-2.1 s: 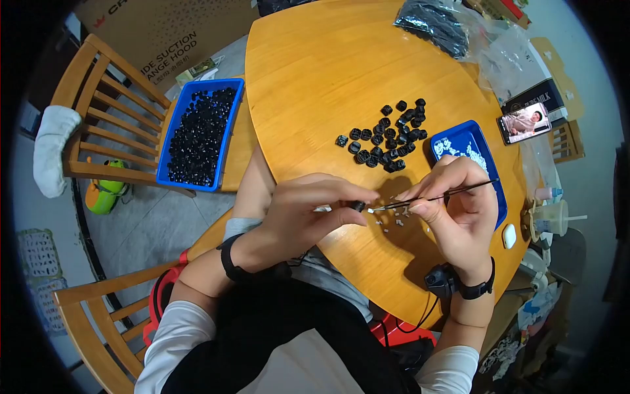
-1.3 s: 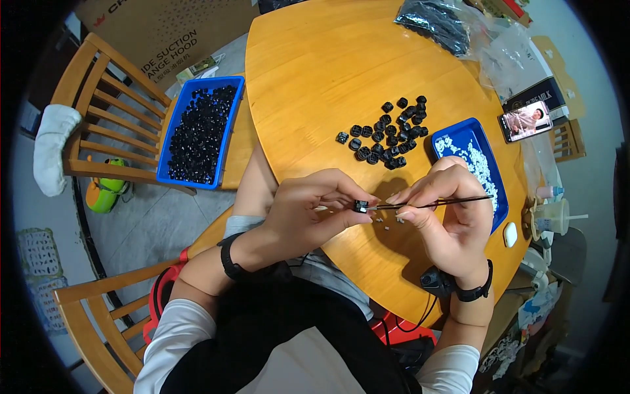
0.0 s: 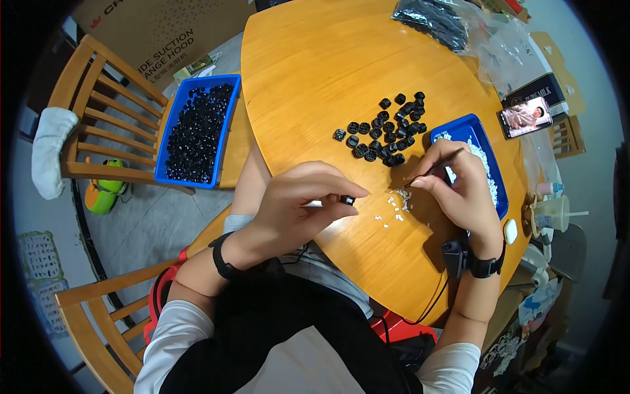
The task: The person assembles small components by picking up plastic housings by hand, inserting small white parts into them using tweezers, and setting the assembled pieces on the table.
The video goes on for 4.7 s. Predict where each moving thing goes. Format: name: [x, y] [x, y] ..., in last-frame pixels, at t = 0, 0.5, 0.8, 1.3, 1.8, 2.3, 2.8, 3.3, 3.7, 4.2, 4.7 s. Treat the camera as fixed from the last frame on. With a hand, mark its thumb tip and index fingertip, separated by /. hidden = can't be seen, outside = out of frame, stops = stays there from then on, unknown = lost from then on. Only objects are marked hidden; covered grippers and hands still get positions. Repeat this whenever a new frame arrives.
black tweezers: [433, 168] [425, 167] [426, 167] [423, 168] [428, 189] [425, 198] [427, 205] [422, 214] [428, 199] [424, 204] [428, 204]
black plastic housing: [348, 200] [347, 194] [346, 195] [347, 195] [359, 202] stops
left hand: [346, 211]/[354, 195] [344, 203]/[351, 187] [342, 203]/[349, 186] [338, 203]/[350, 189] [354, 212]/[360, 197] [358, 215]/[359, 201] [355, 213]/[357, 199] [356, 214]/[357, 198] [357, 209]/[355, 193] [353, 215]/[352, 198] [355, 216]/[360, 194]
right hand: [413, 183]/[426, 176] [407, 183]/[419, 173] [407, 182]/[418, 174] [406, 181]/[417, 172] [400, 194]/[415, 191] [393, 204]/[408, 202] [392, 210]/[406, 208] [388, 215]/[400, 214] [392, 209]/[408, 201] stops

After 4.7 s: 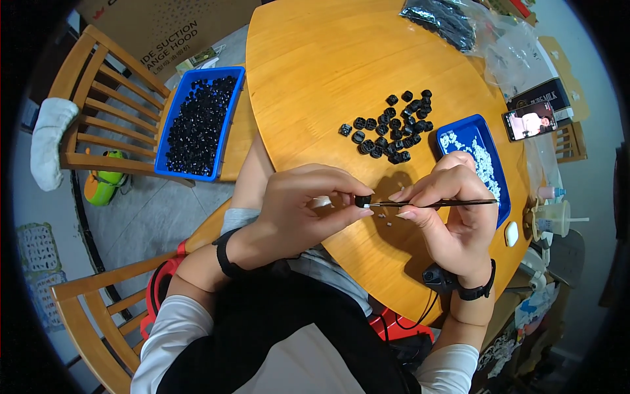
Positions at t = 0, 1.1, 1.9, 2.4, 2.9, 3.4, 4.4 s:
black tweezers: [434, 204] [431, 208] [429, 170] [435, 171] [444, 168] [442, 202] [433, 216]
black plastic housing: [362, 201] [361, 204] [182, 110] hidden hidden hidden hidden
black plastic housing: [368, 145] [368, 145] [368, 145] [368, 145] [368, 159] [365, 207] [363, 214]
small white plastic insert: hidden hidden hidden hidden [395, 194] [374, 213] [368, 216]
left hand: [359, 213]/[364, 191] [363, 216]/[363, 195] [182, 116]/[178, 107] [278, 130]/[280, 112] [361, 170]/[378, 153] [356, 215]/[373, 200] [362, 227]/[370, 208]
right hand: [399, 208]/[415, 205] [394, 214]/[410, 211] [410, 188]/[425, 178] [412, 189]/[428, 181] [416, 183]/[435, 175] [408, 212]/[425, 206] [399, 220]/[412, 219]

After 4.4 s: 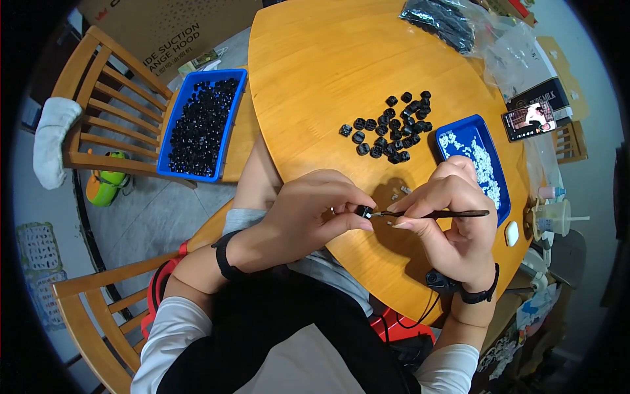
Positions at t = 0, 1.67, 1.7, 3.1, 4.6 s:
black tweezers: [431, 214] [411, 185] [411, 185] [412, 198] [423, 200]
black plastic housing: [363, 212] [347, 199] [348, 199] [354, 208] [366, 219]
small white plastic insert: hidden hidden hidden [389, 224] [369, 221]
left hand: [363, 226]/[370, 207] [342, 210]/[355, 193] [341, 210]/[355, 193] [354, 219]/[364, 202] [361, 228]/[369, 210]
right hand: [398, 218]/[411, 217] [395, 203]/[408, 193] [394, 203]/[407, 193] [400, 218]/[412, 205] [393, 216]/[410, 209]

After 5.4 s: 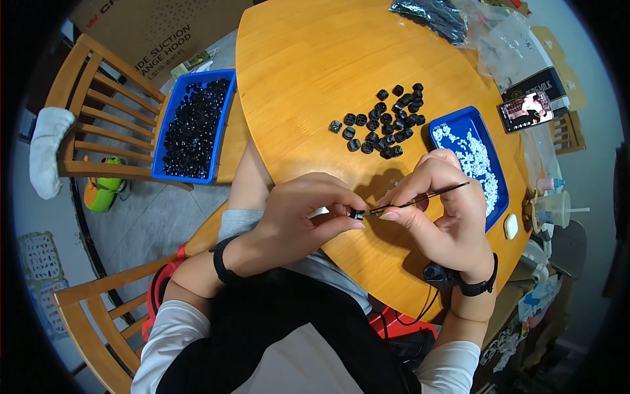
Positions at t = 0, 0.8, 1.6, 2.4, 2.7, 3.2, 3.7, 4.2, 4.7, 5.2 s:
black tweezers: [417, 199] [419, 199] [402, 182] [398, 185] [405, 182] [406, 175] [407, 174] [404, 176] [398, 177] [429, 173]
black plastic housing: [356, 215] [355, 213] [188, 108] hidden hidden hidden hidden hidden hidden hidden
black plastic housing: [353, 145] [353, 145] [353, 145] [353, 145] [353, 145] [348, 163] [343, 170] [347, 189] [342, 181] [351, 191]
left hand: [354, 224]/[361, 207] [348, 224]/[353, 207] [191, 112]/[188, 104] [219, 103]/[214, 91] [302, 147]/[306, 133] [326, 174]/[343, 159] [338, 176]/[343, 159] [342, 196]/[350, 182] [334, 191]/[350, 175] [348, 202]/[358, 182]
right hand: [383, 213]/[401, 205] [385, 213]/[404, 206] [385, 201]/[399, 193] [380, 205]/[395, 195] [387, 201]/[401, 191] [391, 194]/[407, 184] [392, 190]/[406, 179] [389, 189]/[405, 180] [385, 190]/[399, 182] [400, 186]/[415, 179]

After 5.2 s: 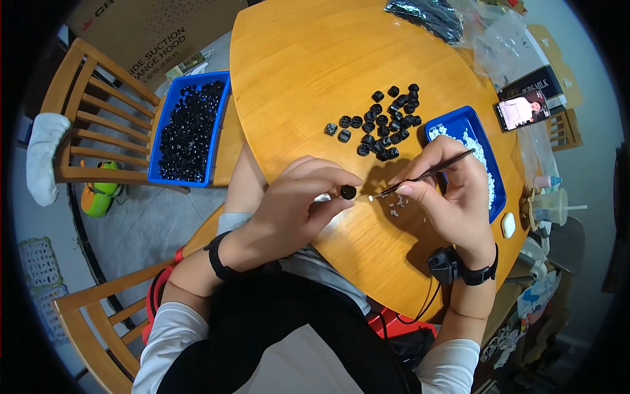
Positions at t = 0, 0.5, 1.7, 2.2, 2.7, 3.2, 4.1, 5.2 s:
black tweezers: [425, 174] [430, 182] [426, 200] [421, 217] [426, 217] [424, 214] [415, 180] [425, 193]
black plastic housing: [348, 192] [351, 195] [354, 199] [353, 200] [353, 202] [353, 203] [336, 193] [358, 209]
small white plastic insert: [370, 198] [365, 200] [357, 202] [355, 203] [354, 205] [354, 207] hidden hidden
small white plastic insert: hidden hidden hidden hidden hidden hidden [393, 205] [361, 212]
left hand: [344, 203]/[354, 183] [352, 212]/[363, 191] [348, 205]/[356, 195] [346, 207]/[356, 193] [346, 206]/[355, 193] [346, 208]/[358, 196] [335, 208]/[347, 187] [352, 220]/[357, 202]
right hand: [396, 187]/[412, 180] [397, 191]/[411, 183] [390, 205]/[407, 204] [384, 214]/[404, 216] [388, 216]/[399, 217] [387, 215]/[398, 216] [401, 198]/[413, 185] [390, 207]/[406, 199]

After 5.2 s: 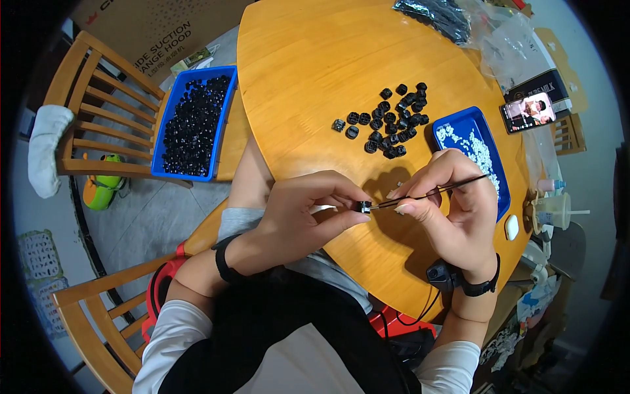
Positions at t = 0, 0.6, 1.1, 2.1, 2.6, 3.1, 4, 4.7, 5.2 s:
black tweezers: [431, 192] [433, 202] [431, 206] [422, 165] [408, 171] [417, 162] [413, 161] [428, 190] [427, 196]
black plastic housing: [363, 207] [362, 207] [362, 209] [182, 108] hidden hidden hidden hidden hidden
black plastic housing: [338, 125] [338, 125] [338, 125] [338, 125] [338, 125] [338, 125] [323, 178] [354, 199] [357, 201]
small white plastic insert: hidden hidden hidden hidden hidden hidden [378, 186] [365, 202] [362, 204]
left hand: [357, 218]/[363, 200] [356, 218]/[361, 201] [359, 217]/[362, 199] [183, 113]/[182, 102] [220, 102]/[214, 85] [329, 140]/[333, 119] [314, 187]/[327, 171] [349, 212]/[357, 193] [355, 214]/[363, 193]
right hand: [396, 205]/[413, 197] [398, 212]/[419, 204] [392, 214]/[413, 209] [406, 181]/[419, 173] [393, 191]/[405, 181] [397, 177]/[410, 168] [392, 174]/[408, 168] [398, 199]/[419, 194] [394, 202]/[407, 201]

